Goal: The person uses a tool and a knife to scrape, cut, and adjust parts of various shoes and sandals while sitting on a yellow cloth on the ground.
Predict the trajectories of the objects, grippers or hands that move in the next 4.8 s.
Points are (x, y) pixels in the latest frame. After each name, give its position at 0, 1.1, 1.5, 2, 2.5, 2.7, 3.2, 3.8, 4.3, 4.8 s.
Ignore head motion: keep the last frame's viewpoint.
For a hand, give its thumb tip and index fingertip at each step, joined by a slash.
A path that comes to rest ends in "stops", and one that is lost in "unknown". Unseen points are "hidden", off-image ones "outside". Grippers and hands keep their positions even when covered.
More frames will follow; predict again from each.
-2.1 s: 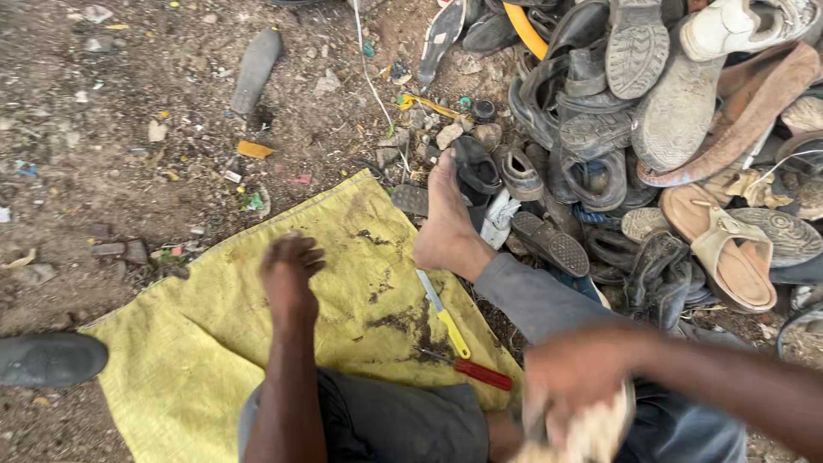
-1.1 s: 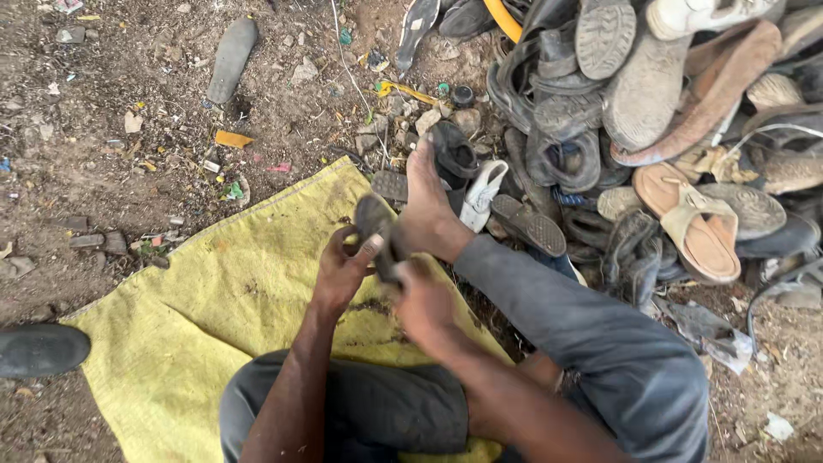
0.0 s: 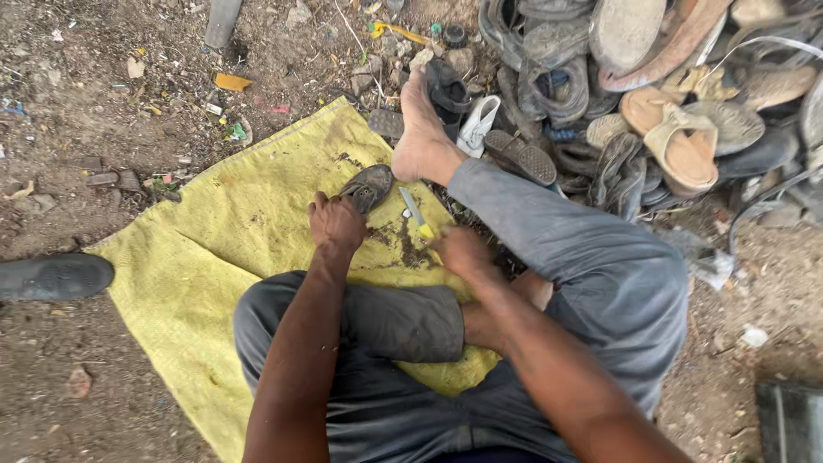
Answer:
yellow-handled knife: (417, 215) (418, 198) (390, 204) (395, 223) (391, 233) (387, 238) (398, 268) (406, 251) (410, 263) (402, 252)
small grey shoe with brown sole: (364, 193) (362, 187) (363, 185) (364, 189) (367, 197) (370, 200) (382, 212) (398, 212) (393, 219) (355, 228)
left hand: (368, 223)/(347, 207) (355, 206)/(351, 206) (355, 212)/(356, 210) (363, 210)/(361, 211) (376, 216)/(373, 215) (379, 218)/(377, 215) (397, 219)/(400, 217) (391, 217)/(396, 218) (393, 244)/(398, 241) (400, 219)/(394, 219)
right hand: (430, 244)/(445, 238) (419, 223)/(422, 193) (403, 214)/(400, 212) (414, 237)/(409, 232) (392, 233)/(392, 246) (390, 242)/(389, 251) (398, 278)/(401, 277) (400, 249)/(397, 256) (409, 265)/(408, 274) (404, 257)/(405, 261)

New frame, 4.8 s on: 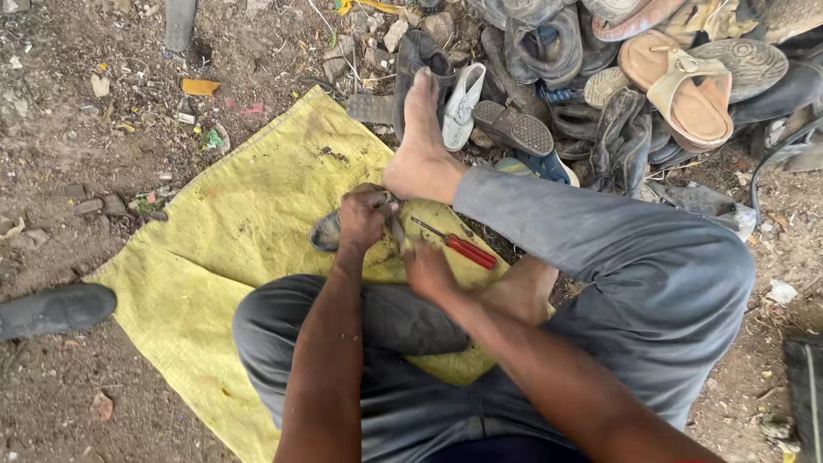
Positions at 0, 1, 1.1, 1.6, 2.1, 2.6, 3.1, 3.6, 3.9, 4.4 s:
yellow-handled knife: (403, 240) (387, 242) (385, 259) (411, 246) (424, 280) (409, 263) (397, 216) (405, 242) (428, 262) (445, 255)
small grey shoe with brown sole: (350, 224) (365, 220) (360, 219) (378, 212) (386, 218) (401, 225) (389, 231) (389, 221) stops
grey shoe upper piece: hidden hidden hidden hidden hidden hidden hidden hidden (354, 245) (295, 231)
left hand: (394, 208)/(388, 209) (353, 195)/(351, 205) (346, 193)/(345, 200) (392, 208)/(368, 203) (388, 201)/(374, 209) (359, 212)/(366, 212) (380, 226)/(365, 225) (373, 237)/(357, 245) (366, 240)/(351, 243) (314, 229)/(295, 225)
right hand: (405, 246)/(407, 249) (393, 250)/(395, 251) (397, 266)/(399, 266) (408, 253)/(408, 253) (425, 285)/(431, 288) (411, 278)/(414, 274) (410, 227)/(394, 207) (428, 256)/(403, 235) (444, 276)/(420, 254) (456, 275)/(450, 269)

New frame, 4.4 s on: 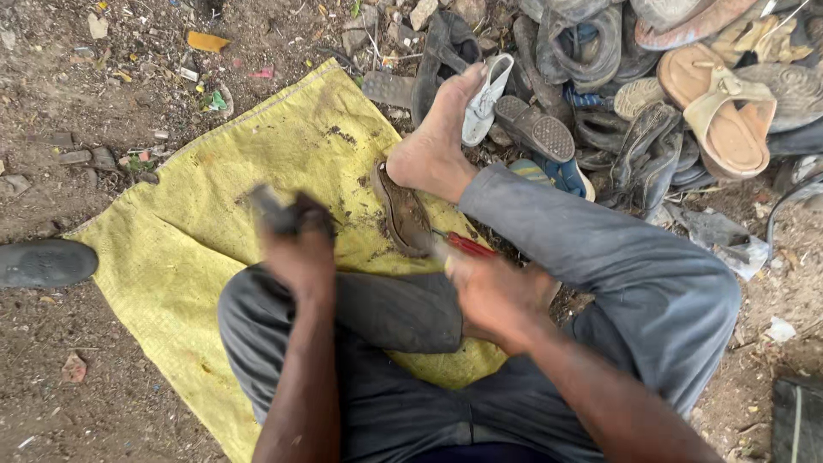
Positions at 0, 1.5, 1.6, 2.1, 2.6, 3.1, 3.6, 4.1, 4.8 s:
yellow-handled knife: (449, 255) (431, 238) (437, 232) (440, 219) (434, 175) (458, 125) (478, 84) (404, 69) (432, 106)
black strap shoe: (445, 54) (445, 54) (445, 54) (445, 54) (445, 54) (445, 54) (436, 60) (399, 11) (401, 10)
left hand: (312, 213)/(291, 207) (255, 237)/(256, 232) (279, 243)/(276, 243) (381, 221)/(368, 234) (308, 177)/(311, 175) (292, 140)/(278, 137) (304, 139)/(294, 135) (312, 144)/(303, 137) (318, 143)/(308, 135)
right hand: (459, 277)/(452, 270) (445, 254)/(436, 232) (446, 248)/(442, 228) (434, 245)/(451, 229) (441, 212)/(450, 178) outside (470, 124)/(481, 114) (419, 105)/(424, 94) (421, 131)/(450, 132)

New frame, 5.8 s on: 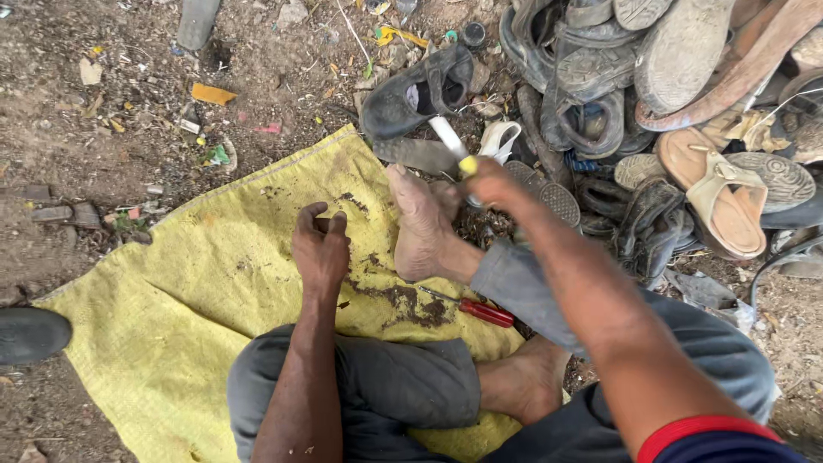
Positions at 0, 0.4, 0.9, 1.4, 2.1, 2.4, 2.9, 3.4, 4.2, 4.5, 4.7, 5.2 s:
yellow-handled knife: (459, 152) (506, 169) (523, 190) (639, 260) outside (720, 403) outside (502, 332) (410, 257) (424, 253) stops
black strap shoe: (417, 91) (417, 91) (417, 91) (417, 91) (417, 91) (417, 91) (417, 91) (350, 138) (328, 233) (345, 227) (341, 226) (355, 232)
white sock: (411, 95) (411, 95) (411, 95) (411, 95) (411, 95) (411, 95) (411, 95) hidden hidden (370, 242) (355, 229) outside
brownish stone: (445, 198) (486, 207) (510, 201) (620, 271) (797, 382) (721, 416) hidden hidden hidden hidden hidden hidden
left hand: (339, 219)/(325, 208) (345, 216)/(332, 206) (346, 219)/(331, 208) (363, 228)/(347, 215) (408, 289)/(378, 232) (407, 286)/(373, 229) (410, 161)/(403, 136) (387, 177)/(378, 166) (345, 233)/(340, 238) (336, 245)/(339, 234) (329, 228)/(325, 226) (292, 231)/(279, 218)
right hand: (455, 196)/(465, 179) (487, 191)/(500, 182) (498, 223)/(533, 175) (711, 317)/(742, 304) (762, 388)/outside (706, 418)/(735, 413) (595, 282)/(593, 259) (500, 344)/(497, 319) (390, 268)/(410, 253) (400, 263)/(413, 257) stops

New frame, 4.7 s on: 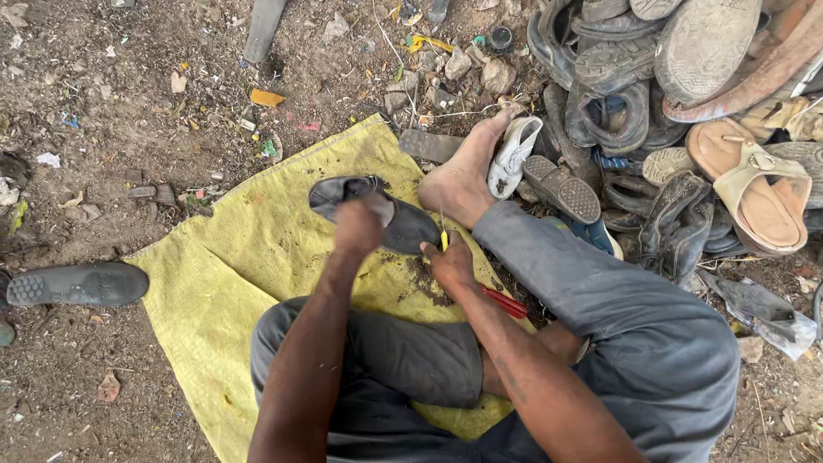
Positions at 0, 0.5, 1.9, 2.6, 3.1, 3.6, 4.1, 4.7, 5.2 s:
yellow-handled knife: (444, 235) (448, 235) (434, 255) (413, 277) (398, 278) (402, 293) (413, 307) (421, 299) (474, 277)
black strap shoe: (375, 215) (385, 217) (387, 227) (393, 227) (397, 230) (410, 237) (415, 243) (400, 231) (434, 233)
white sock: (379, 208) (58, 253) stops
left hand: (366, 217)/(363, 216) (334, 217)/(324, 206) (403, 229)/(393, 227) (404, 225)/(392, 231) (406, 230)/(400, 225) (389, 248)/(396, 229) (394, 278)/(416, 248) (366, 275)/(377, 263) (454, 259)/(446, 254)
right hand: (423, 247)/(440, 241) (425, 247)/(438, 244) (437, 267)/(440, 261) (418, 284)/(409, 288) (396, 286)/(394, 297) (402, 302)/(396, 311) (418, 316)/(409, 323) (424, 312)/(416, 312) (481, 287)/(481, 288)

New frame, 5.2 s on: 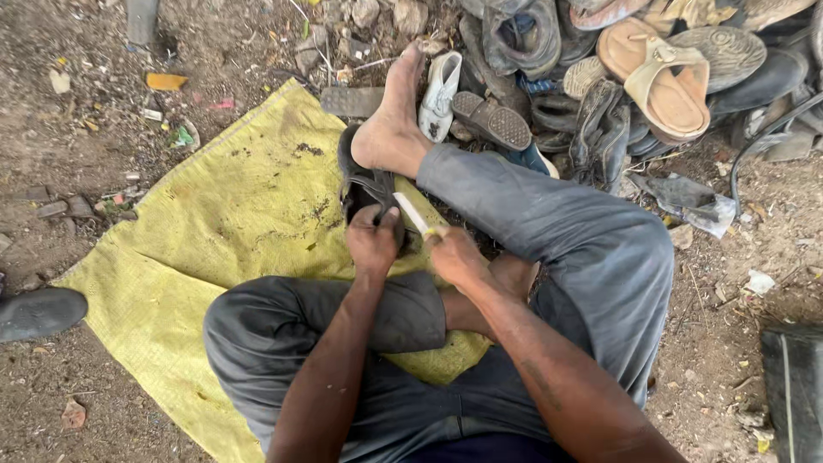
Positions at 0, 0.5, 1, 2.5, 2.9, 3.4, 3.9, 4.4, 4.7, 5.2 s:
yellow-handled knife: (420, 225) (412, 241) (420, 274) (405, 227) (397, 242) (382, 220) (392, 244) (385, 258) (389, 252) (386, 222)
black strap shoe: (369, 190) (373, 195) (376, 192) (333, 235) (326, 238) (336, 232) (332, 232) (335, 227) (347, 225) (354, 195)
left hand: (396, 211)/(388, 209) (393, 217)/(389, 221) (393, 212)/(390, 218) (395, 224)/(392, 222) (381, 206)/(374, 205) (369, 191)/(363, 196) (357, 190)/(355, 193) (332, 191)/(325, 190) (367, 251)/(356, 239) (375, 223)/(368, 225)
right hand: (428, 233)/(431, 235) (414, 254)/(421, 251) (420, 283)/(427, 279) (409, 230)/(408, 240) (397, 248)/(410, 261) (383, 220)/(379, 226) (389, 246)/(400, 265) (389, 268)/(398, 284) (391, 256)/(394, 276) (388, 218)/(393, 232)

